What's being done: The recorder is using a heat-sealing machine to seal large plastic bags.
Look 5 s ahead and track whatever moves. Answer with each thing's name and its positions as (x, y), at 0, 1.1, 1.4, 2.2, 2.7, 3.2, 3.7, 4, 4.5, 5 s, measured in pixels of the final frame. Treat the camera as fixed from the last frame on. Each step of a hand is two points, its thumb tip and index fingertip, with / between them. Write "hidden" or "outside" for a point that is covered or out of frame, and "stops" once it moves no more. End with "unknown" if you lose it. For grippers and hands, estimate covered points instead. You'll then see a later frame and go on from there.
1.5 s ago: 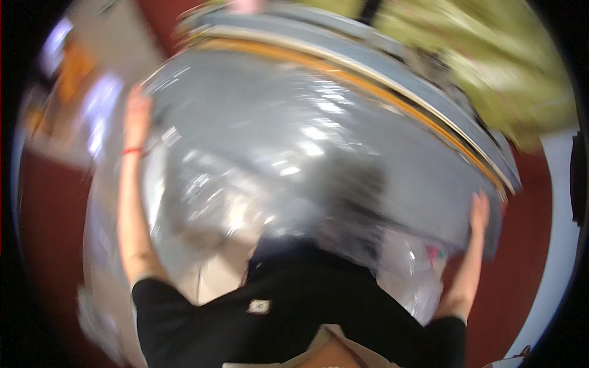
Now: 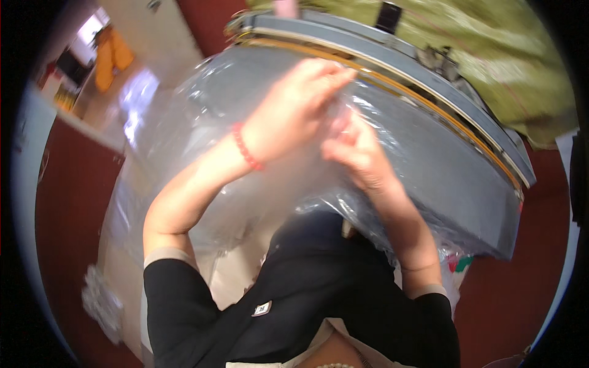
large clear plastic bag: (276, 170) (419, 189) (427, 190) (426, 188) (420, 191) (347, 165) (319, 169) (333, 163) (345, 172) (375, 170)
left hand: (322, 98)/(353, 76) (323, 83)/(316, 87) (329, 91)/(323, 93) (330, 91)/(323, 94) (333, 92)/(326, 93) (255, 113)/(256, 114) (278, 75)/(279, 59) (275, 96)/(278, 79) (302, 80)/(296, 76) (296, 50)/(296, 51)
right hand: (324, 144)/(320, 107) (493, 237)/(491, 241) (461, 281)/(460, 284) (495, 216)/(496, 219) (498, 221)/(498, 228) (505, 225)/(507, 226) (507, 223)/(507, 229) (510, 238)/(509, 244) (514, 266)/(511, 270) (521, 255)/(518, 254)

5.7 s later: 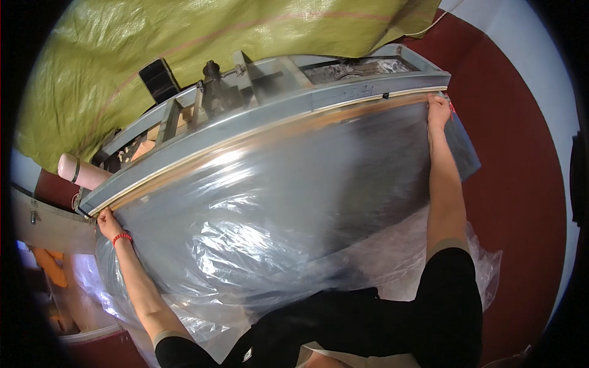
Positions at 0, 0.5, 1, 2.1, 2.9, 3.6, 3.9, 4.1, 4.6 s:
large clear plastic bag: (281, 207) (262, 226) (216, 281) (218, 296) (237, 289) (244, 291) (225, 300) (222, 303) (261, 245)
left hand: (105, 207)/(107, 210) (103, 214)/(105, 214) (120, 272)/(120, 267) (136, 252)/(134, 250) (181, 254)/(179, 252) (169, 248)/(166, 245) (103, 238)/(107, 238) (88, 226)/(93, 224) (154, 182)/(157, 184)
right hand: (432, 94)/(433, 98) (437, 91)/(430, 97) (439, 104)/(443, 94) (252, 206)/(261, 213) (288, 219)/(294, 218) (298, 224)/(300, 220) (307, 254)/(305, 245) (310, 262)/(309, 256) (361, 118)/(360, 121)

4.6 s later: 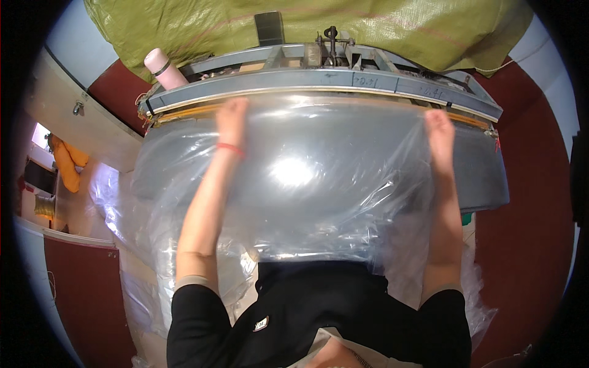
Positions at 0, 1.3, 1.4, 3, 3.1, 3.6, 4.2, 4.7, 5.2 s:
large clear plastic bag: (318, 184) (313, 186) (311, 187) (301, 198) (309, 191) (374, 224) (421, 221) (301, 227) (273, 203)
left hand: (244, 100)/(246, 103) (255, 119)/(254, 115) (254, 121)/(252, 118) (154, 145)/(147, 141) (153, 144)/(147, 142) (383, 156)/(386, 158) (473, 216)/(474, 214) (151, 226)/(154, 218) (152, 188)/(137, 175)
right hand: (430, 113)/(427, 116) (435, 125)/(438, 123) (433, 123)/(437, 119) (503, 175)/(504, 182) (502, 173)/(504, 181) (499, 169)/(498, 172) (498, 167)/(498, 168) stops

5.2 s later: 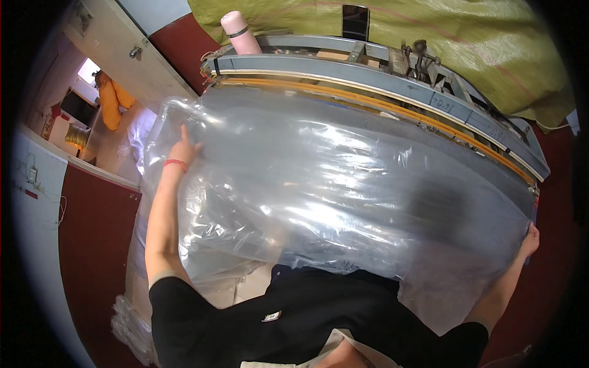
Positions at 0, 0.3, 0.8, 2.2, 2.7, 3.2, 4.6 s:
large clear plastic bag: (327, 198) (326, 193) (335, 198) (396, 183) (388, 190) (344, 203) (381, 203)
left hand: (201, 147)/(188, 130) (247, 135)/(247, 121) (272, 147)/(271, 128) (244, 81)/(244, 88) (244, 85)/(245, 85) (247, 137)/(249, 135) (206, 113)/(197, 105)
right hand: (533, 223)/(532, 227) (534, 226)/(533, 229) (536, 230)/(535, 231) (530, 180)/(530, 184) (534, 185)/(531, 186) (520, 156)/(524, 147) (532, 242)/(532, 245)

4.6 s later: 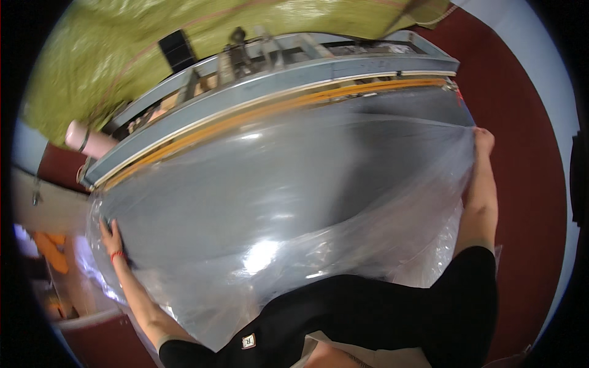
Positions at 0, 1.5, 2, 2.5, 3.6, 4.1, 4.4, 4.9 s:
large clear plastic bag: (294, 212) (356, 207) (328, 229) (311, 235) (306, 236) (308, 214) (312, 211) (311, 204)
left hand: (110, 227)/(100, 224) (414, 210)/(414, 207) (141, 257)/(162, 209) (198, 259)/(223, 257) (238, 226)/(238, 214) (212, 172)/(209, 173) (213, 158)/(207, 156) (158, 150)/(160, 149)
right hand: (474, 125)/(475, 127) (467, 118)/(470, 122) (469, 119)/(473, 121) (470, 118)/(473, 121) (470, 116)/(473, 119) (471, 117)/(474, 120) (481, 122)/(478, 124) (490, 111)/(485, 109)

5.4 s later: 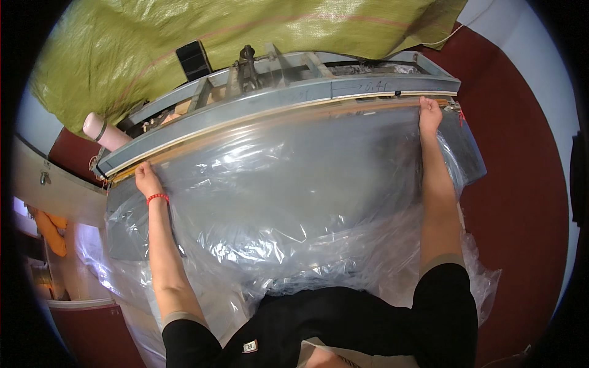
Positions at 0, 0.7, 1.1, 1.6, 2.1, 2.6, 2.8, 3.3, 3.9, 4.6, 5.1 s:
large clear plastic bag: (294, 202) (289, 212) (293, 232) (256, 270) (252, 264) (272, 222) (277, 212) (278, 213) (264, 240) (228, 285) (252, 246)
left hand: (145, 160)/(150, 165) (140, 167)/(148, 177) (188, 187)/(191, 190) (185, 227)/(182, 226) (192, 214)/(190, 208) (185, 152)/(187, 154) (192, 142)/(193, 144) (187, 146)/(182, 152) (170, 179)/(165, 177) (161, 232)/(152, 236) (147, 284)/(149, 281)
right hand: (422, 97)/(422, 101) (428, 102)/(427, 106) (481, 140)/(487, 136) (212, 212)/(201, 201) (202, 211)/(201, 199) (340, 137)/(344, 135) (340, 111)/(344, 112) (343, 111)/(349, 111) (358, 146)/(364, 137) (178, 228)/(176, 230) (340, 100)/(337, 100)

